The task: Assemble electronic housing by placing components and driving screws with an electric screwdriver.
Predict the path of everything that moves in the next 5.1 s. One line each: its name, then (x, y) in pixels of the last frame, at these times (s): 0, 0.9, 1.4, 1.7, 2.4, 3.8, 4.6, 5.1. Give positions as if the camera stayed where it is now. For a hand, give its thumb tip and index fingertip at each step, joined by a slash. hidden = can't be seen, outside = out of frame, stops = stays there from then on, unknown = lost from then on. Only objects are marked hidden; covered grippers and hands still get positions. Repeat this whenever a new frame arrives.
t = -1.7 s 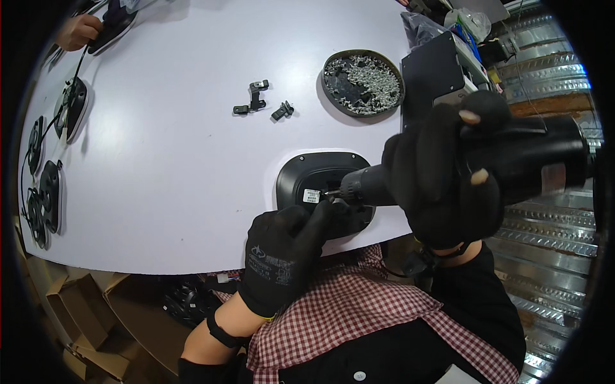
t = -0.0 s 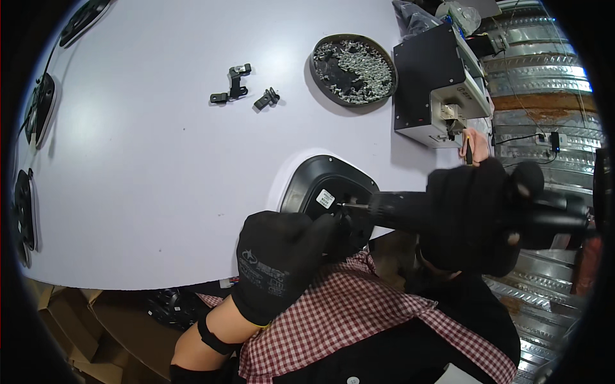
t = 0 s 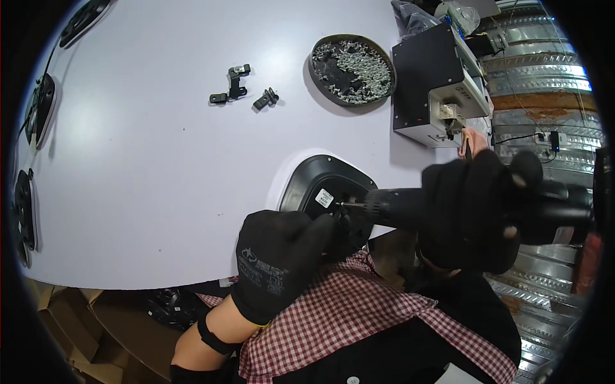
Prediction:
black electric screwdriver: (471, 209) (465, 173) (482, 184) (488, 199) (481, 205) (467, 185) (481, 189) (490, 198)
black oval housing with cable: (328, 202) (334, 205) (353, 211) (351, 210) (351, 210) (329, 197) (368, 179) (368, 179)
left hand: (317, 245)/(328, 220) (325, 228)/(319, 188) (341, 215)/(355, 189) (335, 210)/(351, 196) (276, 244)/(292, 199) (310, 199)/(317, 190) (447, 69)/(429, 76) (342, 58)/(340, 56)
right hand: (508, 240)/(520, 175) (507, 160)/(493, 141) (515, 179)/(509, 151) (512, 197)/(510, 161) (491, 203)/(480, 163) (466, 181)/(462, 150) (487, 183)/(481, 160) (505, 197)/(496, 171)

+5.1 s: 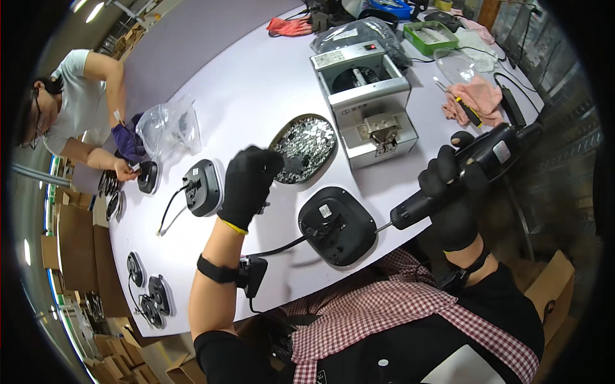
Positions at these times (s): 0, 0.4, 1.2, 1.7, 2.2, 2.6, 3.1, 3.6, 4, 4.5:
black electric screwdriver: (456, 179) (447, 174) (447, 175) (432, 180) (407, 246) (401, 249) (405, 193) (400, 182) (390, 187) (376, 188)
left hand: (276, 160)/(277, 157) (271, 165)/(274, 163) (287, 167)/(287, 167) (280, 227)/(280, 217) (294, 251)/(317, 256) (300, 252)/(318, 249) (325, 249)/(305, 237) (328, 243)/(320, 233) (332, 238)/(328, 226) (333, 236)/(329, 225)
right hand: (476, 163)/(453, 138) (517, 159)/(445, 131) (506, 149)/(439, 129) (515, 149)/(441, 124) (520, 235)/(460, 190) (510, 242)/(444, 198) (496, 202)/(423, 128) (487, 182)/(403, 118) (477, 175)/(381, 127) (455, 198)/(363, 147)

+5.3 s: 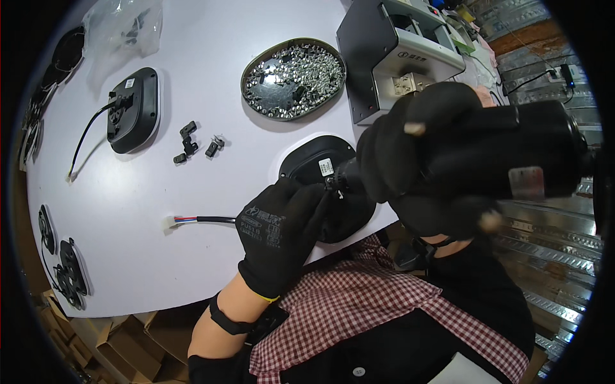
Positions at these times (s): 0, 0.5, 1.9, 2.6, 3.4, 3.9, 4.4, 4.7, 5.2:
black electric screwdriver: (466, 156) (526, 180) (387, 150) (408, 150) (446, 149) (484, 152) (534, 136) (510, 83) (515, 125)
black oval housing with cable: (327, 187) (319, 204) hidden hidden hidden hidden hidden hidden hidden
black oval housing with cable: (134, 109) (134, 109) (137, 111) (140, 146) (138, 157) (142, 180) (302, 201) (316, 201) (316, 199)
left hand: (321, 203)/(320, 193) (295, 220)/(293, 206) (139, 115)/(146, 76) (138, 137)/(127, 125) (122, 186)/(139, 113) (146, 211)/(140, 146) (294, 248)/(276, 163) (315, 242)/(290, 168) (318, 235)/(296, 173)
right hand: (498, 230)/(422, 125) (578, 239)/(577, 128) (397, 136)/(355, 108) (414, 133)/(377, 101) (469, 136)/(439, 97) (510, 143)/(471, 99) (556, 137)/(535, 113) (480, 65)/(479, 42) (486, 97)/(481, 88)

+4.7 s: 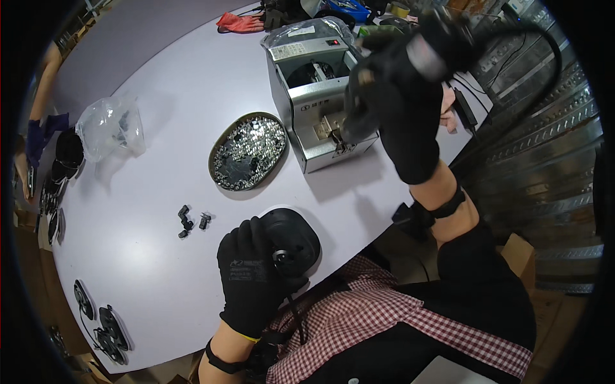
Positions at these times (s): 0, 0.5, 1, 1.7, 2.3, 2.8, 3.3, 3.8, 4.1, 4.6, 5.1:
black electric screwdriver: (404, 77) (420, 118) (308, 149) (275, 152) (414, 103) (400, 205) (383, 218) (457, 140) (425, 105) (321, 151) (275, 152)
black oval housing with cable: (285, 245) (288, 242) (288, 242) (290, 242) (282, 235) (286, 231) (285, 231) (299, 236) (300, 238) (292, 237) (287, 238)
left hand: (301, 277)/(260, 224) (302, 272)/(267, 226) (303, 271)/(267, 225) (303, 262)/(273, 221) (296, 259)/(257, 220) (299, 261)/(261, 214) (299, 258)/(262, 217) (304, 267)/(277, 214) (304, 271)/(295, 215) (312, 260)/(317, 225) (314, 264)/(317, 228)
right hand: (359, 83)/(358, 57) (377, 109)/(373, 102) (267, 159)/(265, 115) (245, 192)/(233, 163) (369, 105)/(373, 79) (348, 235)/(347, 171) (329, 240)/(337, 217) (449, 126)/(449, 100) (378, 114)/(379, 111) (266, 169)/(259, 120) (238, 187)/(236, 163)

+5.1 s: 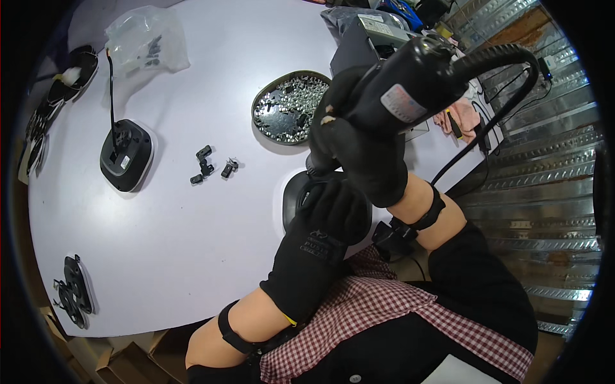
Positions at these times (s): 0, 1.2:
black electric screwdriver: (380, 106) (465, 170)
right hand: (318, 129)/(328, 102) (489, 154)/(469, 95)

